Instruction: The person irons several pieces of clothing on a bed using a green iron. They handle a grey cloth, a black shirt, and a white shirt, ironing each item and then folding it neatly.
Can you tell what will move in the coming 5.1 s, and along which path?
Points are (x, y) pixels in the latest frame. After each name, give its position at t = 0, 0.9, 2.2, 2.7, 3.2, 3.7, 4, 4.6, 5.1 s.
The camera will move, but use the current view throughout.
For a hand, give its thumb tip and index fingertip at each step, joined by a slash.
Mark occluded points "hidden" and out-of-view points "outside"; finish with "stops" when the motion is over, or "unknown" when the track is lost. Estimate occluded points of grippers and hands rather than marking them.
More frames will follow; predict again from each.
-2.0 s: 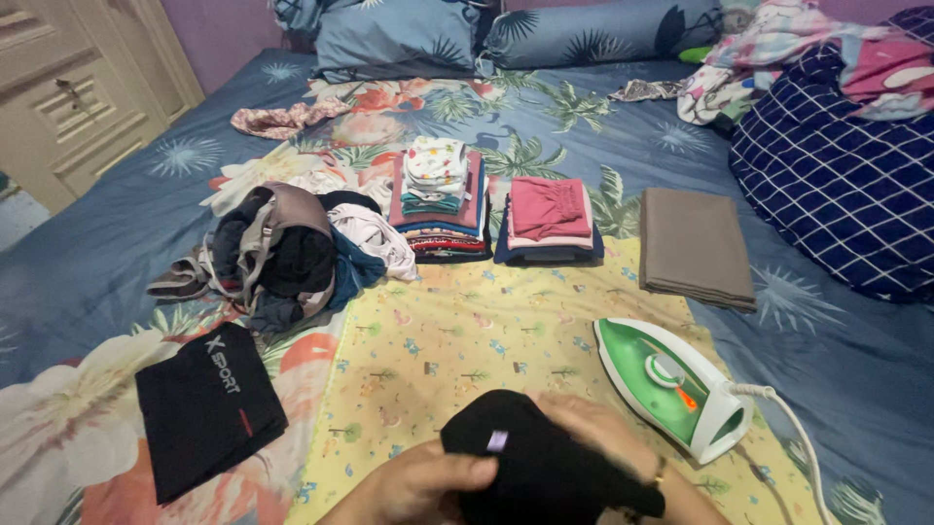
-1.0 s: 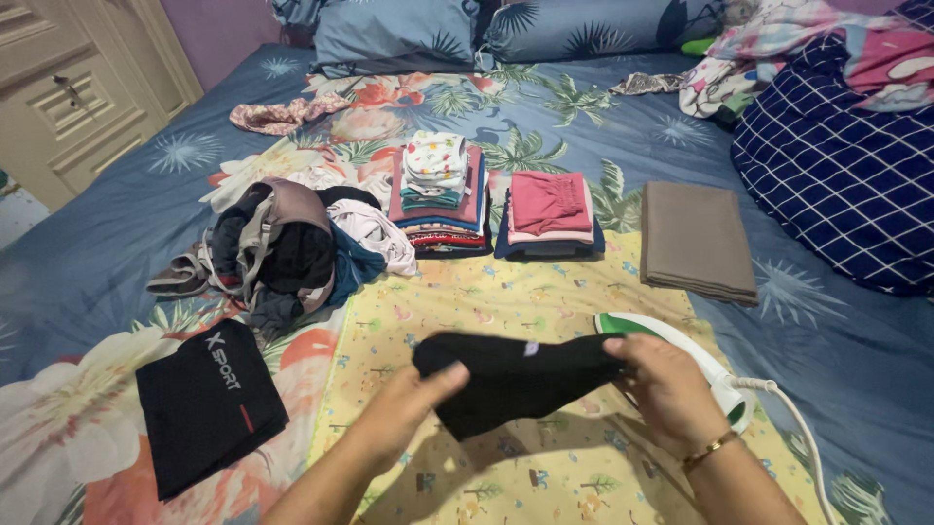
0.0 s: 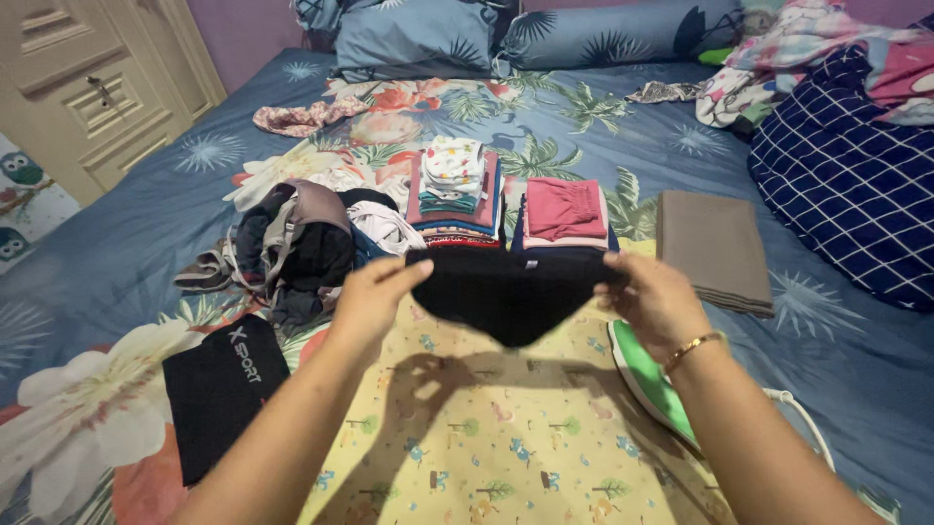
black underwear: (511, 292) (503, 389) (482, 385) (507, 380) (488, 378) (501, 388) (507, 390) (525, 379) (501, 407)
green and white iron: (649, 382) (657, 379) (527, 319) (389, 406) (585, 439) (652, 399) (655, 398) (651, 392) (488, 351)
left hand: (425, 276)/(419, 283) (443, 398)/(422, 412) (405, 401)/(393, 416) (271, 302)/(272, 304) (484, 405)/(470, 361) (468, 456)/(471, 417) (426, 421)/(434, 394) (510, 401)/(483, 398) (507, 441)/(501, 460)
right hand: (616, 267)/(607, 274) (652, 339)/(689, 340) (512, 290)/(546, 292) (367, 382)/(407, 375) (560, 426)/(593, 402) (635, 353)/(673, 366) (636, 351)/(675, 364) (632, 346)/(670, 360) (464, 329)/(497, 326)

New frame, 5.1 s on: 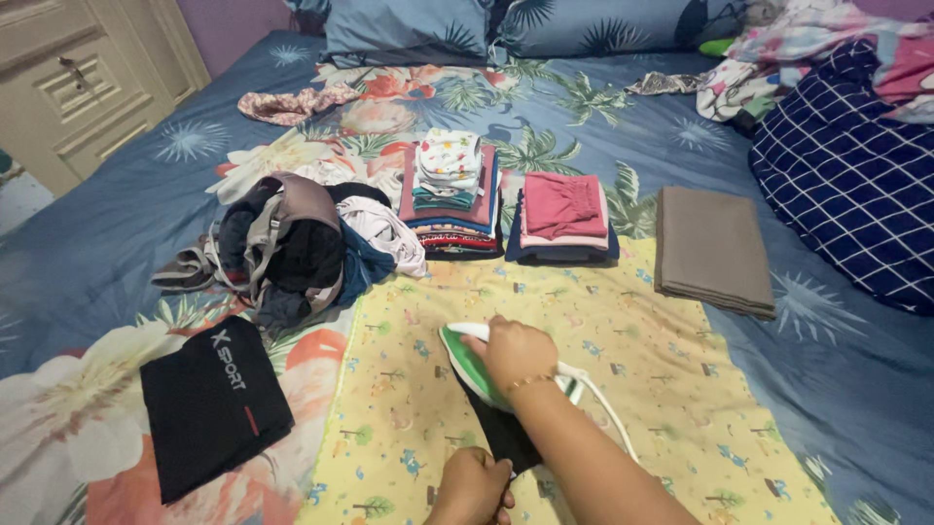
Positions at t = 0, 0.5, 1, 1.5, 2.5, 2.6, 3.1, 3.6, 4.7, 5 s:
black underwear: (501, 423) (501, 380) (517, 393) (494, 383) (472, 396) (473, 395) (440, 435) (482, 402) (726, 242) (714, 219)
green and white iron: (489, 367) (558, 436) (640, 419) (643, 421) (509, 321) (512, 322) (461, 388) (613, 426) (734, 424) (734, 424)
left hand: (507, 457)/(501, 477) (455, 427)/(454, 449) (506, 371)/(508, 362) (553, 429)/(514, 362) (422, 432)/(414, 414) (422, 433)/(410, 411) (359, 420)/(372, 409) (448, 400)/(427, 379) (760, 210)/(766, 217) (719, 221)/(699, 203)
right hand: (464, 341)/(498, 337) (523, 424)/(559, 405) (624, 375)/(664, 386) (628, 374)/(666, 386) (478, 299)/(511, 294) (480, 296)/(515, 293) (428, 368)/(466, 360) (584, 419)/(622, 404) (780, 240)/(769, 220) (760, 236)/(769, 221)

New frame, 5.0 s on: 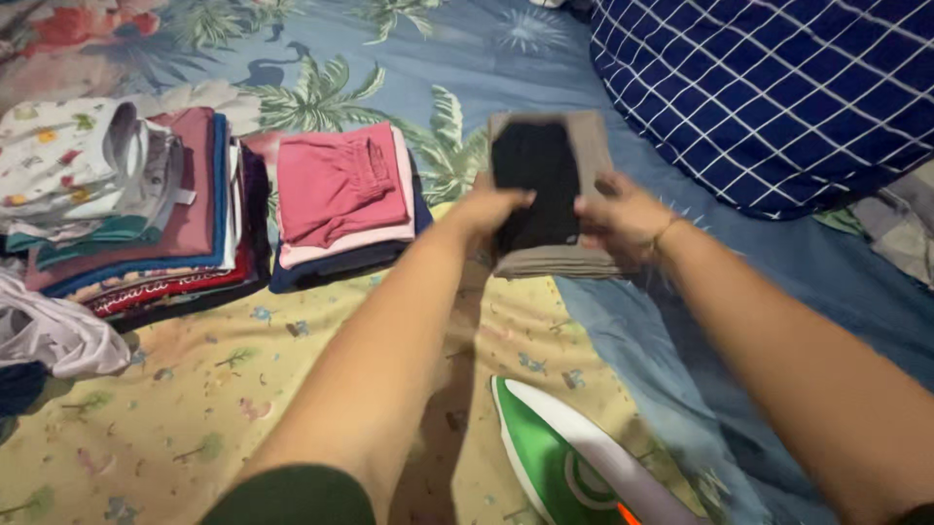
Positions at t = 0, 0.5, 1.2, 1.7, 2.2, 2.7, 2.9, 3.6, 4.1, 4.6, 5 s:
black underwear: (536, 182) (522, 219) (519, 234) stops
pale pink underwear: (51, 332) (51, 332) (35, 343) (126, 362) (239, 459) outside outside outside outside outside outside
grey garment with red stripe: hidden hidden hidden hidden (50, 435) (50, 435) outside hidden hidden hidden hidden
left hand: (530, 196)/(507, 170) (393, 347)/(396, 292) outside outside outside outside outside outside unknown
right hand: (581, 208)/(592, 177) (491, 325)/(488, 259) outside outside outside outside outside unknown

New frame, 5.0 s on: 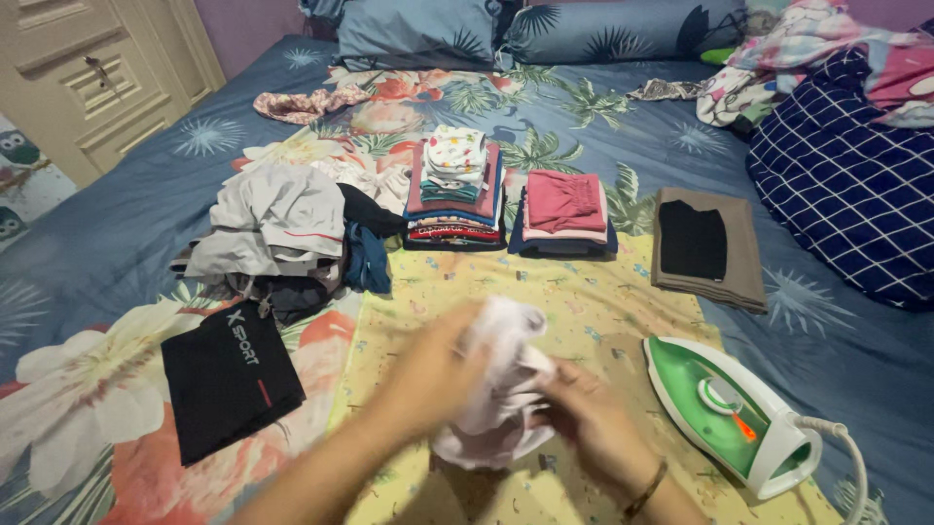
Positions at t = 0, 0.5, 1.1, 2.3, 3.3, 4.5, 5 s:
pale pink underwear: (499, 382) (522, 366) (502, 346) (495, 371) (495, 377) (496, 348) (497, 352)
left hand: (483, 351)/(488, 313) (407, 321)/(428, 319) (353, 272)/(348, 272) (366, 354)/(364, 355) (382, 432)/(380, 431) (483, 291)/(490, 305) (478, 288)/(458, 269)
right hand: (547, 389)/(524, 370) (590, 405)/(590, 401) (638, 308)/(677, 301) (654, 406)/(660, 405) (633, 448)/(616, 442) (507, 298)/(514, 260) (509, 301)/(523, 258)

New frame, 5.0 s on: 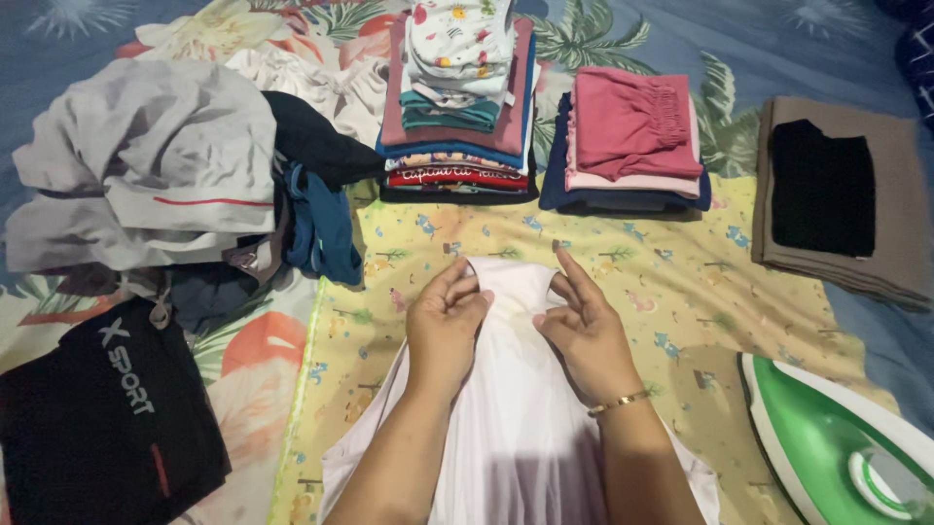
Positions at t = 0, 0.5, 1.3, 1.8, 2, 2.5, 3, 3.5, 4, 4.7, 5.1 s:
green and white iron: (846, 452) (846, 452) (822, 468) (567, 404) (523, 324) (499, 340) (558, 444) (324, 460) outside outside outside
pale pink underwear: (514, 416) (523, 482) outside outside outside outside (439, 515) outside (482, 490) (503, 479) (495, 473)
left hand: (488, 299)/(458, 260) (499, 358)/(453, 289) outside/(316, 481) (337, 499)/(308, 461) (341, 490)/(315, 452) (340, 480)/(319, 451) (317, 475)/(306, 464) (187, 464)/(176, 435) outside/(312, 507) outside/(435, 476) outside/(513, 474)
right hand: (537, 326)/(563, 253) (582, 366)/(585, 322) (870, 488)/outside (557, 397)/(610, 389) (499, 298)/(543, 301) (439, 337)/(494, 320) (482, 481)/(556, 447) (208, 502)/(294, 454) outside outside outside

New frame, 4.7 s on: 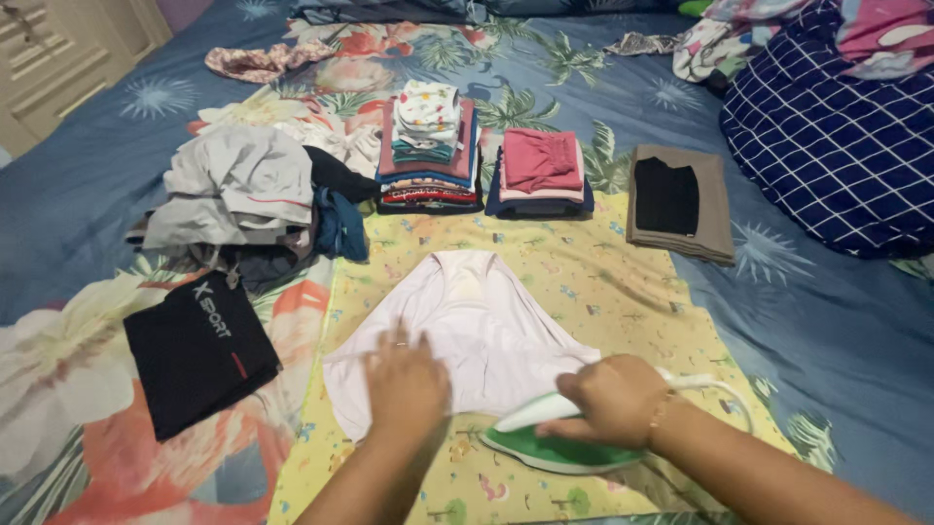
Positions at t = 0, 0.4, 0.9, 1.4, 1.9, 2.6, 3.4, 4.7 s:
green and white iron: (569, 433) (614, 375) (500, 315) (478, 259) (595, 303) (631, 295) stops
pale pink underwear: (467, 347) (462, 349) (445, 348) (449, 343) (464, 343) (456, 340) (467, 365) (465, 369)
left hand: (446, 369)/(425, 339) (497, 386)/(472, 332) (478, 383)/(467, 380) (473, 388)/(462, 385) (475, 387)/(466, 373) (485, 384)/(464, 322) (429, 405)/(430, 395) (380, 331)/(386, 305)
right hand: (551, 437)/(587, 408) (584, 347)/(625, 352) (475, 292)/(511, 283) (443, 225)/(477, 230) (566, 265)/(603, 270) (468, 266)/(477, 260) (511, 409)/(506, 395) (493, 367)/(530, 328)

